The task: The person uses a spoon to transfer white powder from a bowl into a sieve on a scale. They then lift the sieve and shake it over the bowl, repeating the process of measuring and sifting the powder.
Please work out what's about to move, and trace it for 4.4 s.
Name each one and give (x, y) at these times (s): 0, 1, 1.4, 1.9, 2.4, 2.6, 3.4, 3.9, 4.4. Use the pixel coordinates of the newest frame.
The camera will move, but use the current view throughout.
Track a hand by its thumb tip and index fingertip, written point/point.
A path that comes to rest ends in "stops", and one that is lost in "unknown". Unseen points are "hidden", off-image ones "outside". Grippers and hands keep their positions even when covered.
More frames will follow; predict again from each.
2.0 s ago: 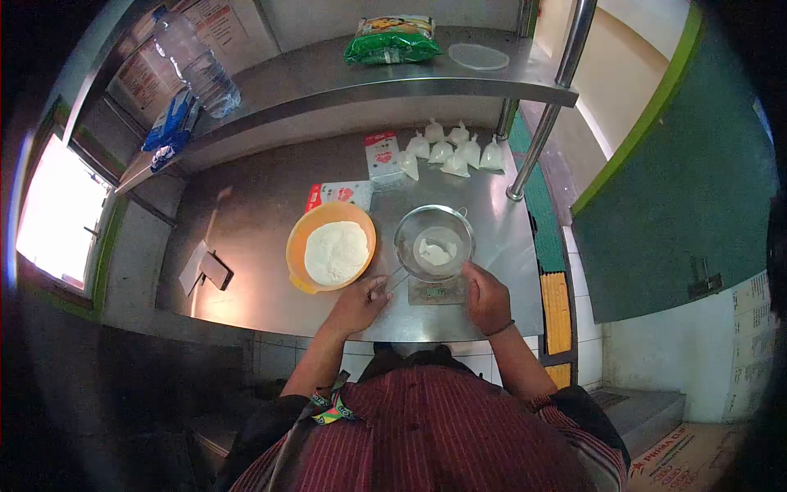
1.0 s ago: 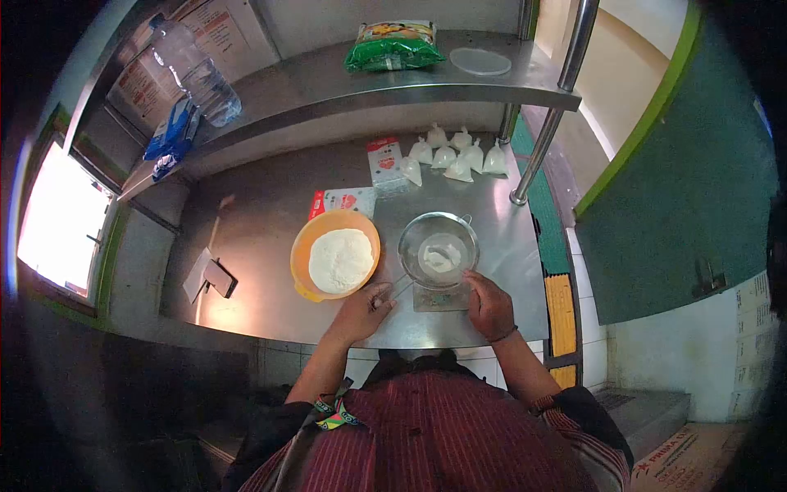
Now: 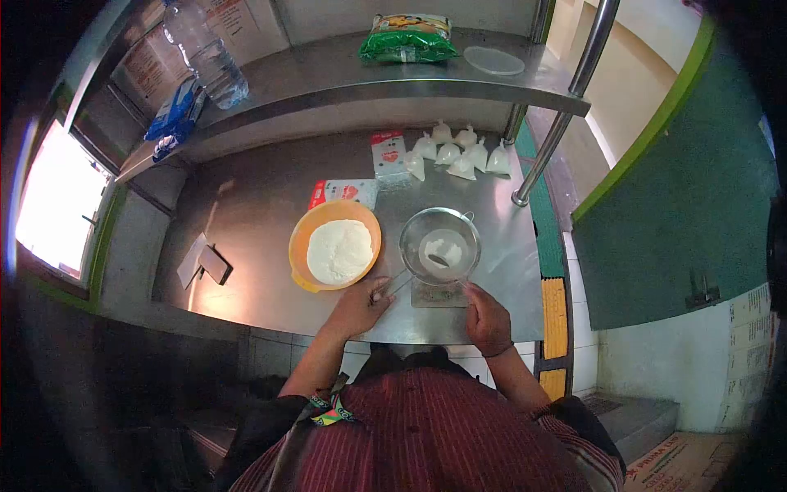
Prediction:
metal spoon: (448, 268) (454, 264) (458, 254) (455, 268) (460, 253) (457, 261) (462, 257) (460, 255) (457, 262)
right hand: (472, 302)/(468, 285) (479, 299)/(472, 285) (488, 278)/(482, 262) (481, 301)/(473, 287) (488, 283)/(483, 269) (480, 296)/(476, 282) (486, 288)/(480, 274) (483, 287)/(476, 273) (483, 293)/(477, 280)

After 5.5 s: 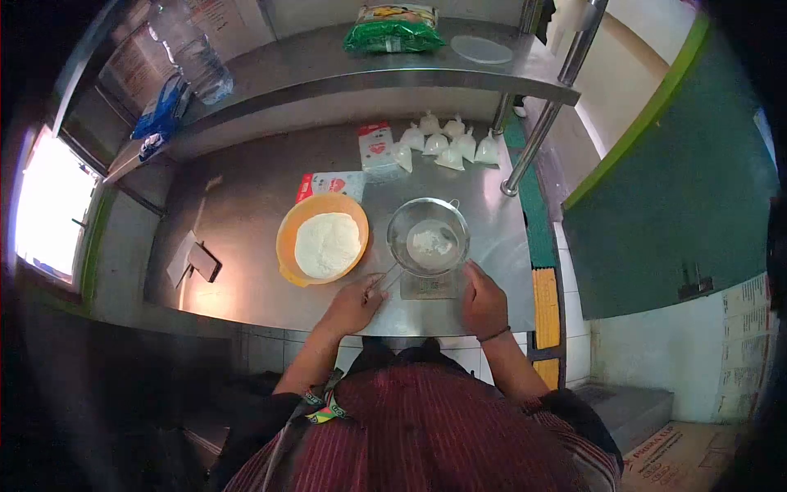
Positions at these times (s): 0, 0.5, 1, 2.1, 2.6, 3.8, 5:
metal spoon: (454, 245) (448, 249) (437, 246) (429, 248) (439, 247) (421, 256) (440, 247)
left hand: (384, 292)/(381, 273) (388, 296)/(386, 272) (382, 289)/(382, 267) (371, 283)/(378, 260) stops
right hand: (469, 281)/(468, 261) (465, 284)/(462, 266) (451, 278)/(449, 263) (437, 281)/(437, 264) (453, 276)/(456, 259) (433, 294)/(430, 276) (452, 289)/(451, 272)

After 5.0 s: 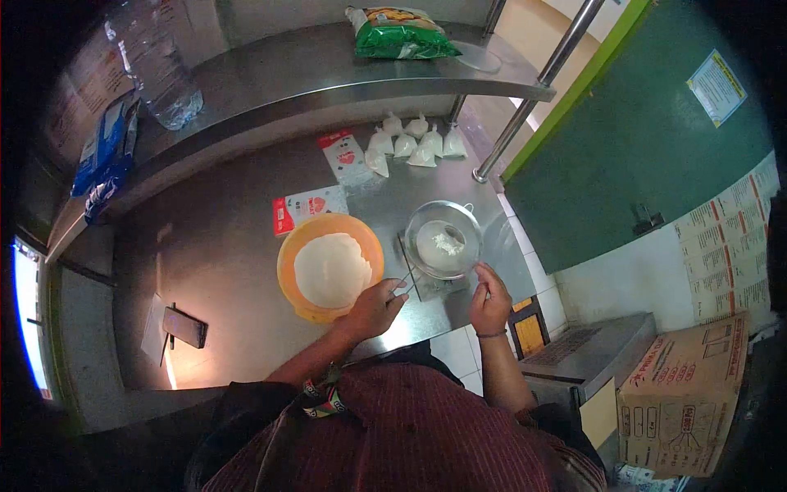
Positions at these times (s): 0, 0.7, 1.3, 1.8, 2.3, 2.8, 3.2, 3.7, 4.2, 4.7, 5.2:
round metal mesh sieve: (443, 240) (374, 244) (313, 249) (284, 248) (276, 252) (272, 251) (313, 244) (306, 234) (311, 230) (313, 230) (305, 233)
metal spoon: (464, 245) (421, 231) (380, 238) (331, 232) (312, 234) (316, 242) (366, 255) (359, 253) (354, 264) (356, 279) (369, 274)
left hand: (406, 296)/(403, 281) (338, 322)/(327, 293) (297, 325)/(297, 304) (276, 323)/(284, 304) (271, 326)/(280, 305) (267, 324)/(278, 303) (293, 328)/(295, 305) (301, 316)/(302, 301) (311, 312)/(309, 299) (313, 311)/(310, 299) (303, 316)/(298, 301)
right hand: (485, 279)/(480, 264) (456, 257)/(449, 247) (420, 261)/(411, 253) (368, 262)/(360, 254) (351, 261)/(339, 255) (356, 265)/(347, 260) (397, 256)/(390, 250) (383, 248)/(378, 244) (375, 253)/(372, 253) (371, 271)/(366, 269) (395, 259)/(389, 255)

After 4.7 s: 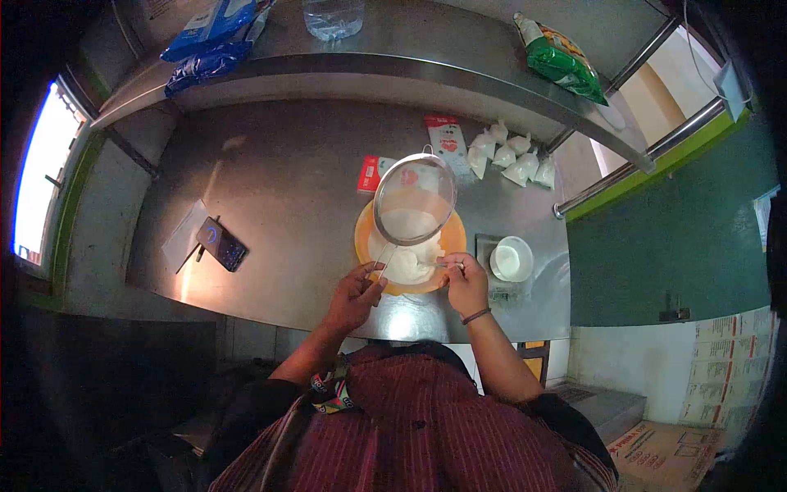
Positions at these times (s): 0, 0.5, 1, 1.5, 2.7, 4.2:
round metal mesh sieve: (414, 200) (407, 200) (391, 203) (380, 207) (463, 229) (521, 258)
metal spoon: (433, 263) (445, 263) (447, 267) (453, 261) (491, 245) (540, 268)
left hand: (384, 278)/(383, 265) (374, 279)/(371, 263) (355, 281)/(349, 258) (344, 282)/(338, 261) (412, 298)/(405, 274) (482, 308)/(473, 289)
right hand: (451, 261)/(446, 257) (476, 259)/(470, 252) (483, 262)/(478, 254) (496, 256)/(491, 249) (534, 251)/(532, 245) (564, 273)/(561, 267)

